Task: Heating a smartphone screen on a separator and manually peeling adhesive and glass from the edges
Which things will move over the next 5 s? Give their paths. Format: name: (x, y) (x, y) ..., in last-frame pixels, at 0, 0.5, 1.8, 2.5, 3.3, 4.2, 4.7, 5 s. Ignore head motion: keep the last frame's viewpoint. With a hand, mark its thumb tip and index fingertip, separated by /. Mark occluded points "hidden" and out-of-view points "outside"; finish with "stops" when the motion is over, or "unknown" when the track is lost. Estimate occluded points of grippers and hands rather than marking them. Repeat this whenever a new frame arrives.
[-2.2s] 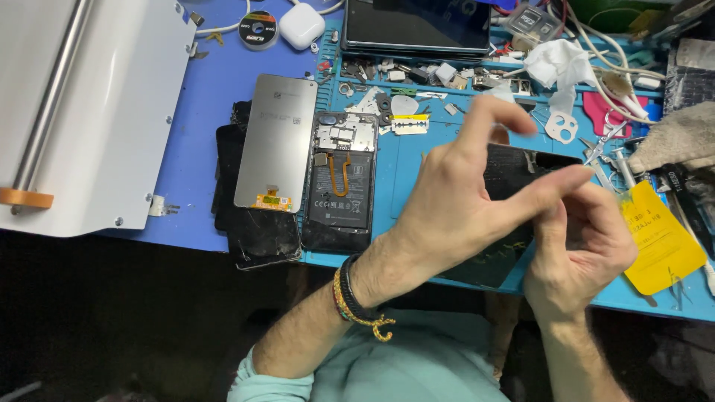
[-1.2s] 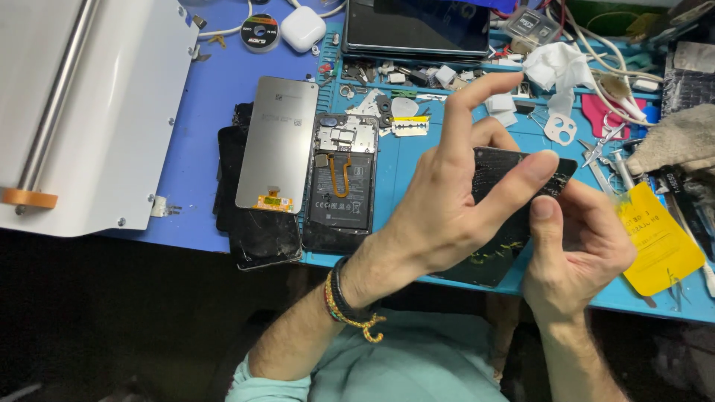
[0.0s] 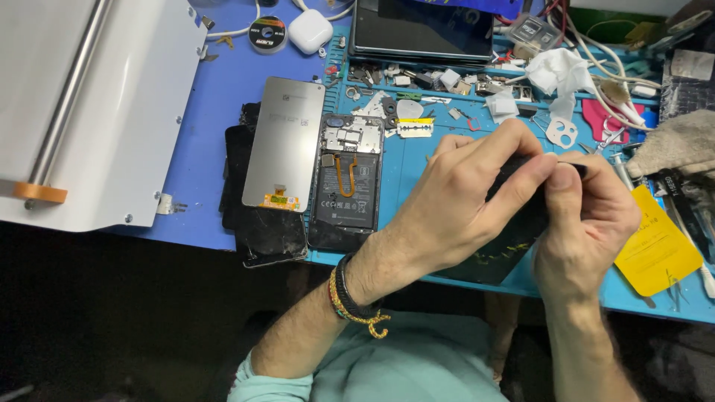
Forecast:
left hand: (548, 170)/(535, 175) (545, 164)/(536, 173) (547, 163)/(530, 166) (543, 158)/(530, 157) (538, 155)/(531, 159) stops
right hand: (562, 167)/(548, 177) (561, 180)/(551, 187) (559, 179)/(560, 171) (559, 172)/(558, 174) (564, 170)/(570, 167) (563, 171)/(565, 176) (570, 156)/(564, 171) (557, 183)/(565, 176)

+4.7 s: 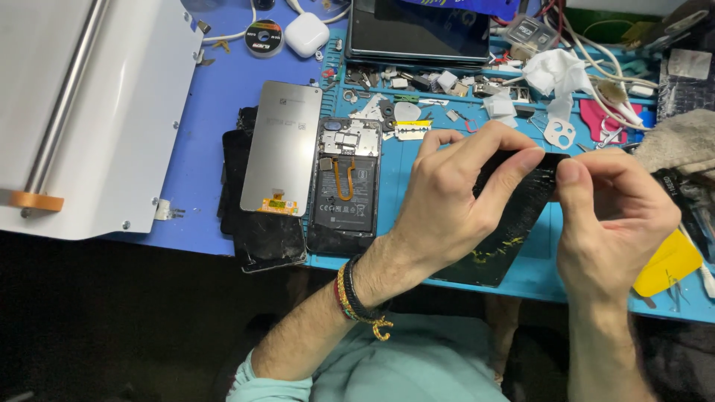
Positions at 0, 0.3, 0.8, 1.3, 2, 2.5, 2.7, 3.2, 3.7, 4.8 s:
left hand: (535, 158)/(531, 159) (534, 158)/(532, 161) (535, 160)/(532, 161) (535, 160)/(533, 160) (537, 157)/(535, 162) (540, 157)/(536, 161) (536, 157)/(535, 161) (528, 149)/(534, 156) (523, 148)/(544, 161) (534, 164)/(538, 168)
right hand: (570, 158)/(564, 173) (557, 185)/(565, 178) (566, 169)/(566, 179) (575, 162)/(565, 177) (575, 188)/(557, 177) (555, 171)/(556, 177) (545, 184)/(554, 179) (565, 164)/(556, 185) (564, 183)/(558, 190) (567, 176)/(561, 190)

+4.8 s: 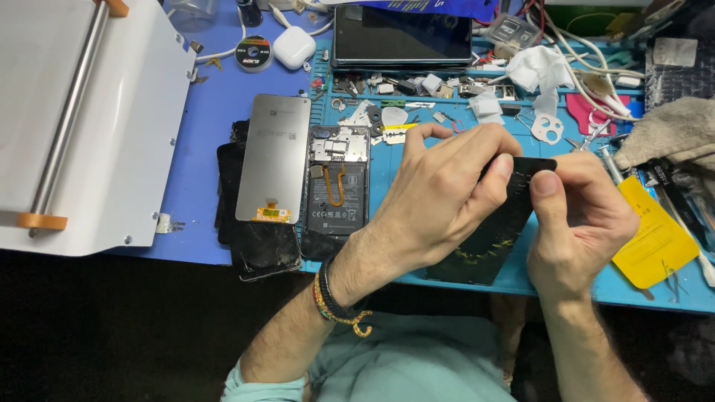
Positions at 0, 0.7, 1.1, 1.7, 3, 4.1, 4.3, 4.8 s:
left hand: (504, 163)/(511, 166) (510, 159)/(506, 166) (546, 179)/(497, 176) (544, 189)/(528, 156) (514, 169)/(516, 130) (530, 171)/(494, 156) (514, 162)/(491, 159) (529, 185)/(506, 145)
right hand: (546, 172)/(543, 185) (551, 179)/(542, 186) (559, 182)/(547, 182) (551, 181)/(542, 186) (556, 167)/(542, 190) stops

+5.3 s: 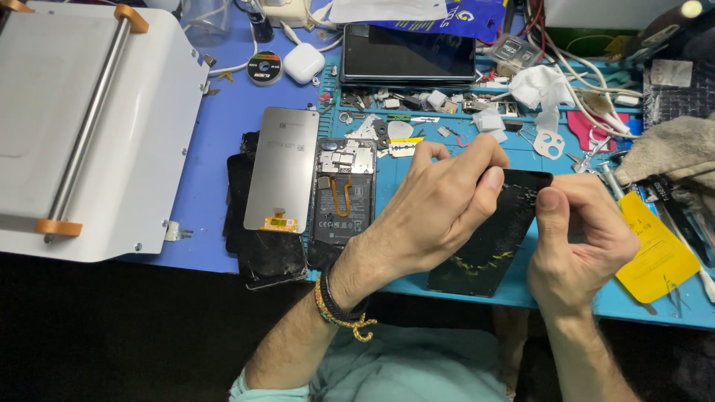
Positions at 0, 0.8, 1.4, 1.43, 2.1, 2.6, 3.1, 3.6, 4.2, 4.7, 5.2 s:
left hand: (497, 177)/(500, 178) (509, 178)/(492, 175) (530, 182)/(493, 174) (525, 179)/(494, 174) (514, 180)/(479, 133) (485, 171)/(475, 176) (512, 183)/(480, 177) (471, 181)/(486, 163) (491, 175)/(477, 173) (521, 191)/(480, 180) (474, 182)/(476, 168)

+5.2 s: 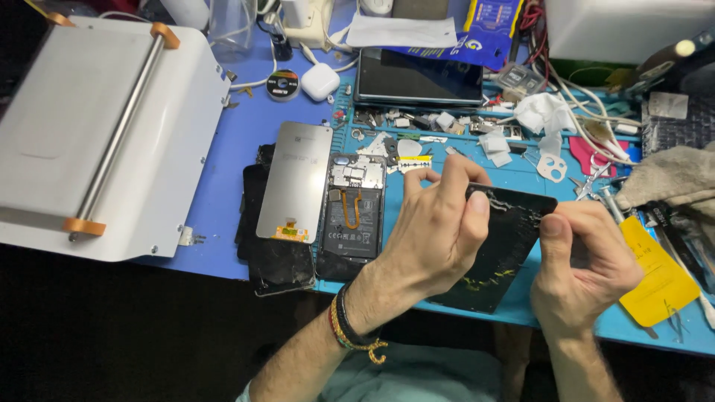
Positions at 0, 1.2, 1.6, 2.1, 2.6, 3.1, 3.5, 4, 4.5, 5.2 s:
cracked black phone screen: (492, 250) (497, 255) (497, 258) (499, 257) (501, 260) (499, 263) stops
left hand: (481, 199)/(482, 187) (508, 211)/(490, 211) (500, 198)/(491, 196) (502, 200)/(489, 198) (499, 202)/(497, 213) (521, 221)/(503, 215) (516, 228)/(500, 210) (519, 216)/(504, 215) (511, 223)/(503, 206) (523, 221)/(490, 214)
right hand: (555, 213)/(545, 232) (533, 197)/(516, 220) (522, 211)/(510, 213) (519, 221)/(516, 207) (523, 217)/(503, 227) (528, 233)/(513, 237) (531, 234)/(510, 231) (522, 227)/(515, 229) (545, 233)/(509, 217) (529, 236)/(521, 219)

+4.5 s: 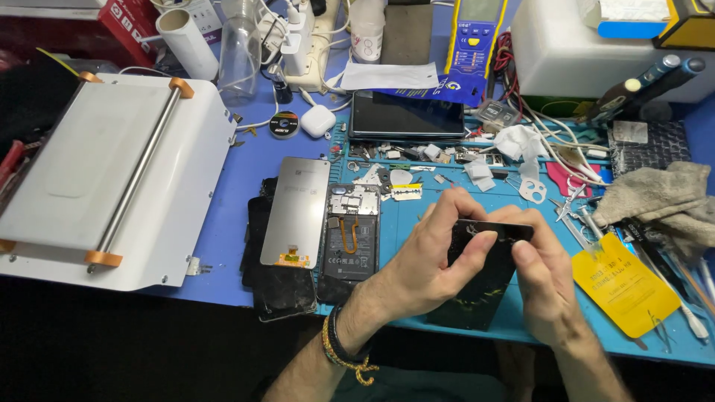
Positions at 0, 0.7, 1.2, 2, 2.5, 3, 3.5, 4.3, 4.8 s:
left hand: (488, 238)/(481, 224) (496, 236)/(469, 231) (483, 234)/(472, 228) (486, 223)/(467, 219) (448, 216)/(474, 205) (467, 214)/(463, 225) (497, 222)/(463, 223) (498, 224)/(467, 228) (463, 214)/(471, 230)
right hand: (520, 247)/(489, 235) (507, 251)/(500, 236) (519, 226)/(490, 234) (505, 232)/(500, 235) (508, 231)/(498, 227) (501, 235)/(491, 226) (512, 236)/(500, 229) stops

